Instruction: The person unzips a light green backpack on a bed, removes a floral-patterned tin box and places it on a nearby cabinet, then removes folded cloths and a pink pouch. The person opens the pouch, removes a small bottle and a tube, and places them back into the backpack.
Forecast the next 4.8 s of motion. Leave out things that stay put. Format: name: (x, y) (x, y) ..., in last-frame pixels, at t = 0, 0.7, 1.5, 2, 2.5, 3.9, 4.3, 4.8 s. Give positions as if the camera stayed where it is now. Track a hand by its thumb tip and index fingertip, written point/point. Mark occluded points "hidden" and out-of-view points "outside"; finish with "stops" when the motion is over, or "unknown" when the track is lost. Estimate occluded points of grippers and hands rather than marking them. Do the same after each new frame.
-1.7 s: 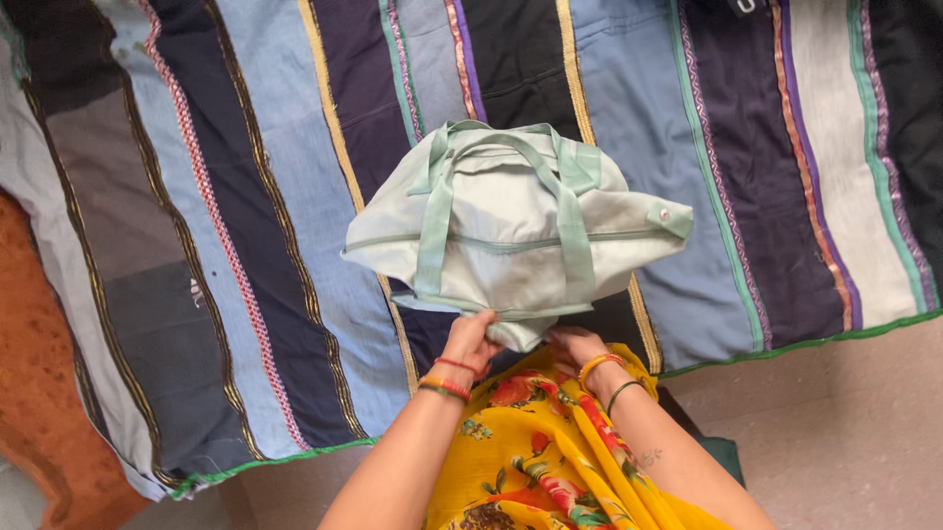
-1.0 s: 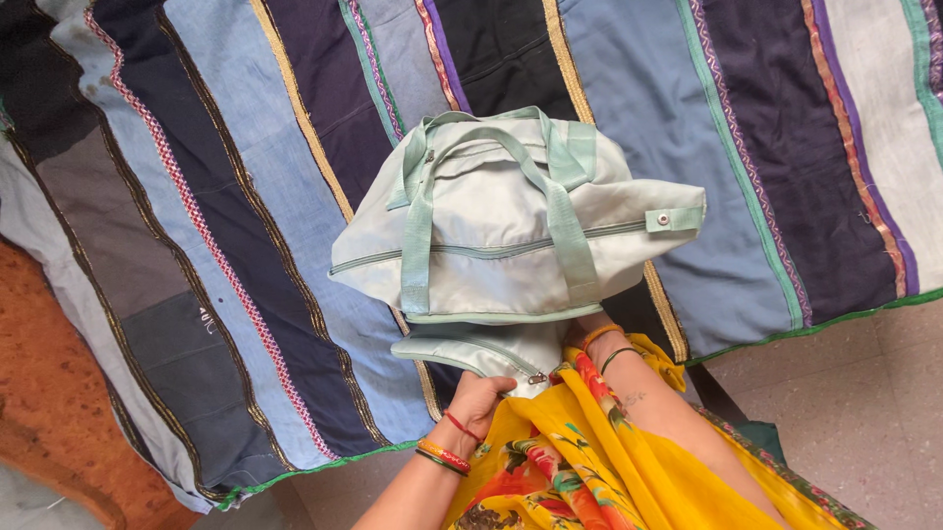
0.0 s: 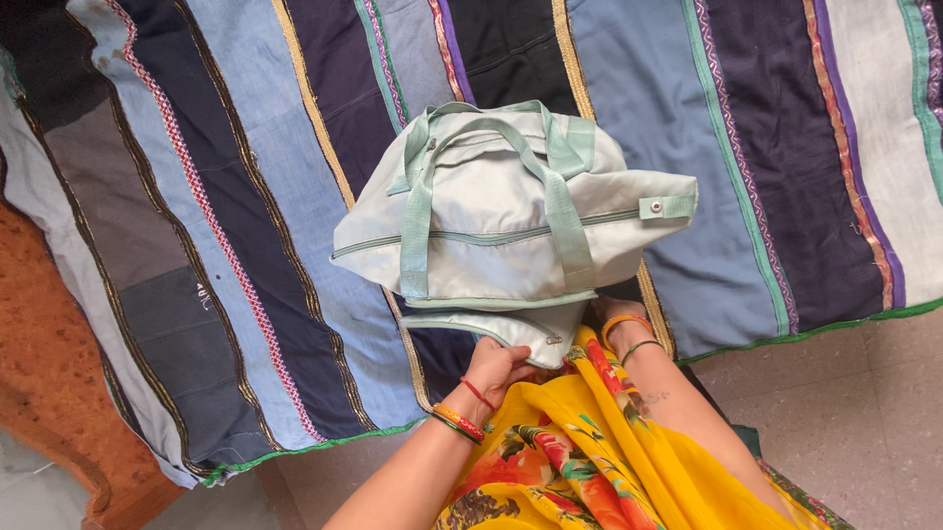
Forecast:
light green bag: (508, 224) (495, 223) (484, 236) (479, 234) (492, 233) (465, 232) (477, 220) (484, 225)
left hand: (528, 350)/(531, 340) (534, 321)/(543, 322) (559, 326)/(559, 324) (549, 324)/(543, 326) (453, 308)/(447, 310) (425, 290)/(423, 294) (467, 271)/(475, 280) (452, 293)/(462, 286)
right hand: (604, 290)/(599, 292) (599, 310)/(597, 307) (578, 341)/(576, 315) (563, 329)/(566, 315) (597, 326)/(601, 316) (437, 315)/(434, 312) (441, 307)/(438, 305) (441, 316)/(437, 314)

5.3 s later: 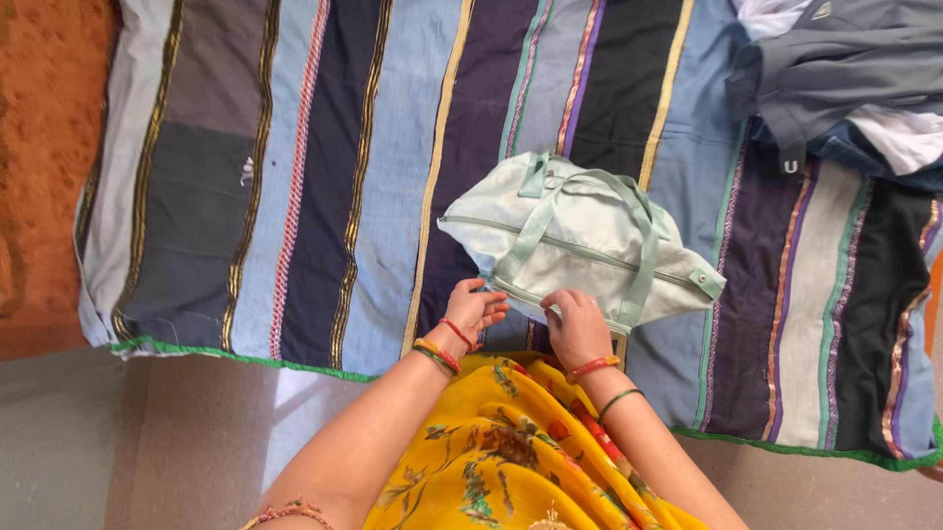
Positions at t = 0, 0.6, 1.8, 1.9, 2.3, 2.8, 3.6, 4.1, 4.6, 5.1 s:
light green bag: (578, 247) (598, 284) (579, 253) (579, 250) (582, 247) (578, 247) (570, 273) (570, 298) (586, 321) (693, 410)
left hand: (493, 293)/(483, 280) (523, 311)/(516, 282) (521, 268)/(503, 247) (519, 267)/(504, 253) (529, 225)/(520, 214) (544, 228)/(532, 215) (515, 271)/(510, 248) (497, 314)/(501, 295) (530, 296)/(528, 287) (649, 319)/(661, 306)
right hand: (550, 313)/(547, 305) (626, 368)/(629, 357) (602, 314)/(625, 300) (604, 312)/(622, 300) (640, 269)/(656, 261) (624, 255)/(641, 247) (604, 323)/(618, 306) (623, 364)/(628, 347) (699, 356)/(697, 330) (910, 375)/(928, 341)

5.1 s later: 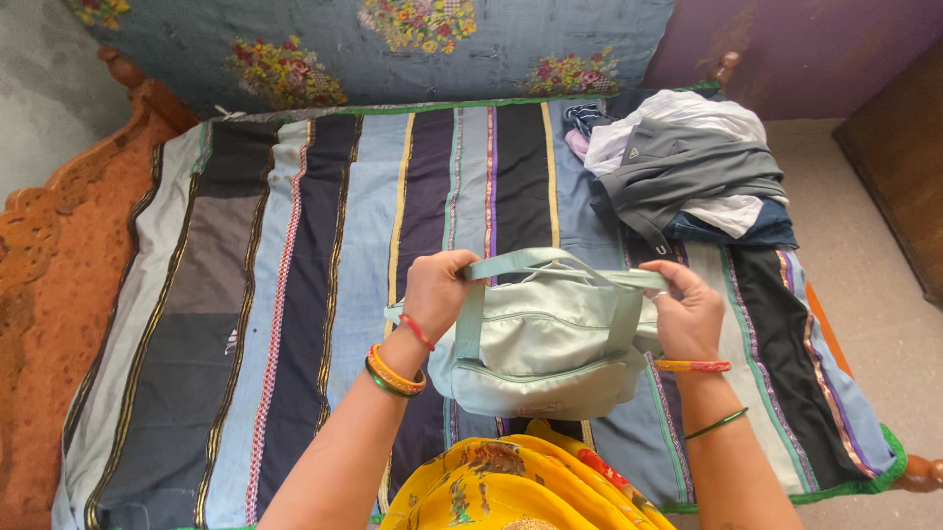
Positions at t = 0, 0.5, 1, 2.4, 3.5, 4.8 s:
light green bag: (538, 342) (589, 327) (564, 365) (542, 401) (481, 395) outside
left hand: (480, 276)/(483, 267) (529, 198)/(525, 183) (574, 130)/(568, 109) (597, 331)/(593, 302) (481, 332)/(506, 324) outside
right hand: (651, 290)/(644, 266) (776, 222)/(768, 210) (670, 212)/(680, 201) (659, 270)/(630, 264) (535, 260)/(552, 278) outside

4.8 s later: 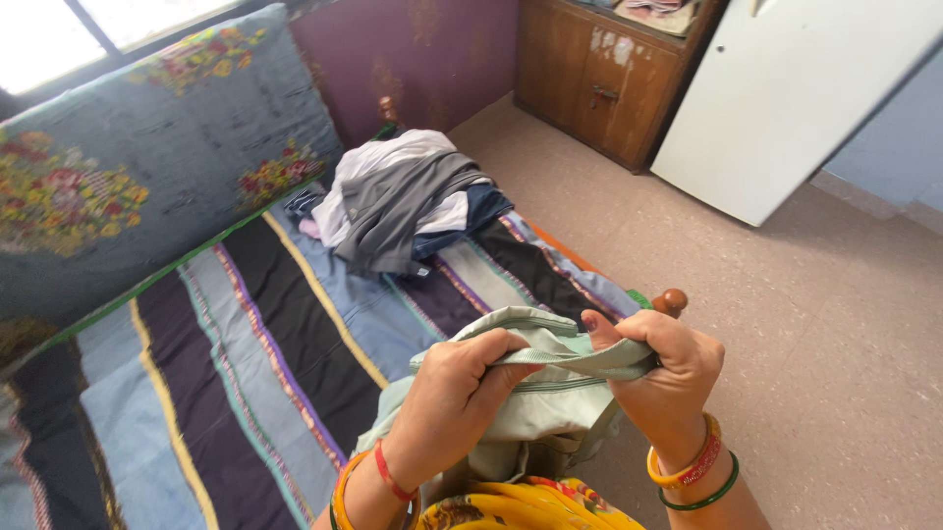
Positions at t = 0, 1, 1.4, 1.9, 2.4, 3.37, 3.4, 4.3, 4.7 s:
light green bag: (516, 405) (785, 331) outside outside outside outside outside outside outside
left hand: (526, 365)/(529, 355) (822, 302)/(812, 300) outside outside outside outside outside outside outside
right hand: (587, 316)/(617, 342) (891, 293)/(915, 326) outside outside outside outside outside outside outside

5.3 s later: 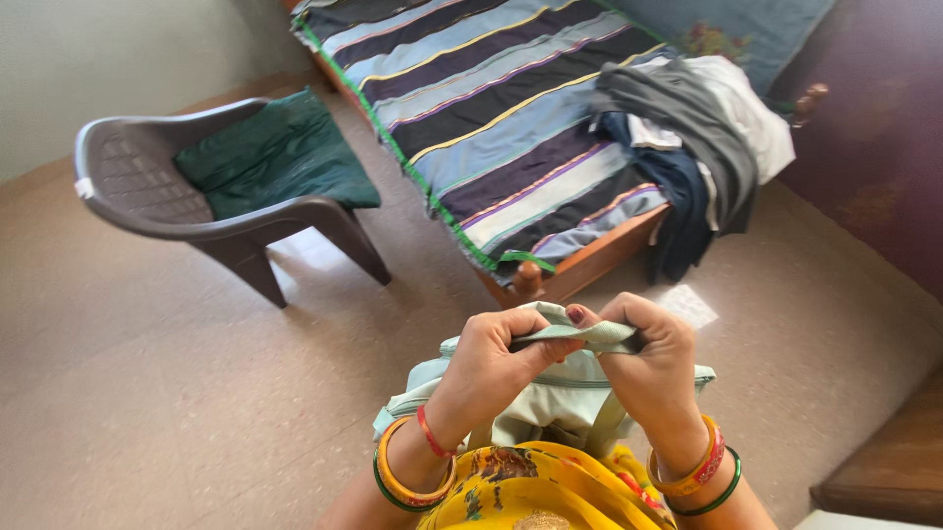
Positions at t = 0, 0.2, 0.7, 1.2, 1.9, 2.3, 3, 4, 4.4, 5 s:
light green bag: (545, 395) (496, 333) (476, 171) (434, 75) outside outside (466, 14) (480, 65) (489, 84) (488, 103)
left hand: (574, 344)/(567, 355) (520, 281)/(517, 292) (476, 146)/(474, 156) (436, 53)/(437, 63) outside outside (467, 14)/(462, 25) (473, 14)/(472, 22) (493, 63)/(494, 61) (547, 115)/(549, 113)
right hand: (575, 315)/(596, 342) (521, 264)/(540, 282) (469, 133)/(487, 137) (438, 44)/(455, 55) outside outside (475, 19)/(479, 11) (470, 99)/(470, 99) (512, 92)/(518, 92) (553, 124)/(555, 127)

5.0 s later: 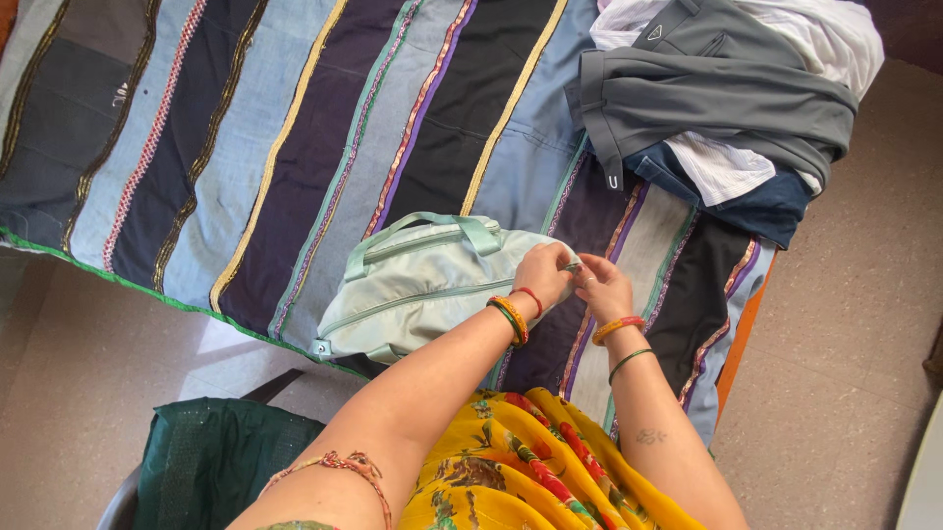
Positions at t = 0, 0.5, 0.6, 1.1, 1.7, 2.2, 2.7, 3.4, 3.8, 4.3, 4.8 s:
light green bag: (442, 291) (443, 286) (441, 286) (439, 280) (407, 281) (374, 287) (386, 279) (412, 284) (423, 288) (410, 297) (421, 309)
left hand: (568, 274)/(566, 262) (560, 270)/(559, 263) (555, 269)/(559, 261) (437, 289)/(439, 279) (300, 319)/(301, 313) (265, 322)/(272, 318) (270, 321)/(275, 318) (262, 316)/(261, 314) (257, 318)/(257, 316) (296, 317)/(280, 299) (391, 383)/(378, 364)
right hand: (579, 267)/(578, 259) (578, 268)/(573, 267) (570, 270)/(571, 265) (538, 272)/(543, 259) (338, 362)/(318, 330) (271, 335)/(265, 312) (277, 315)/(281, 312) (418, 279)/(424, 277) (537, 266)/(542, 266) (502, 279)/(500, 272) (477, 356)/(486, 356)

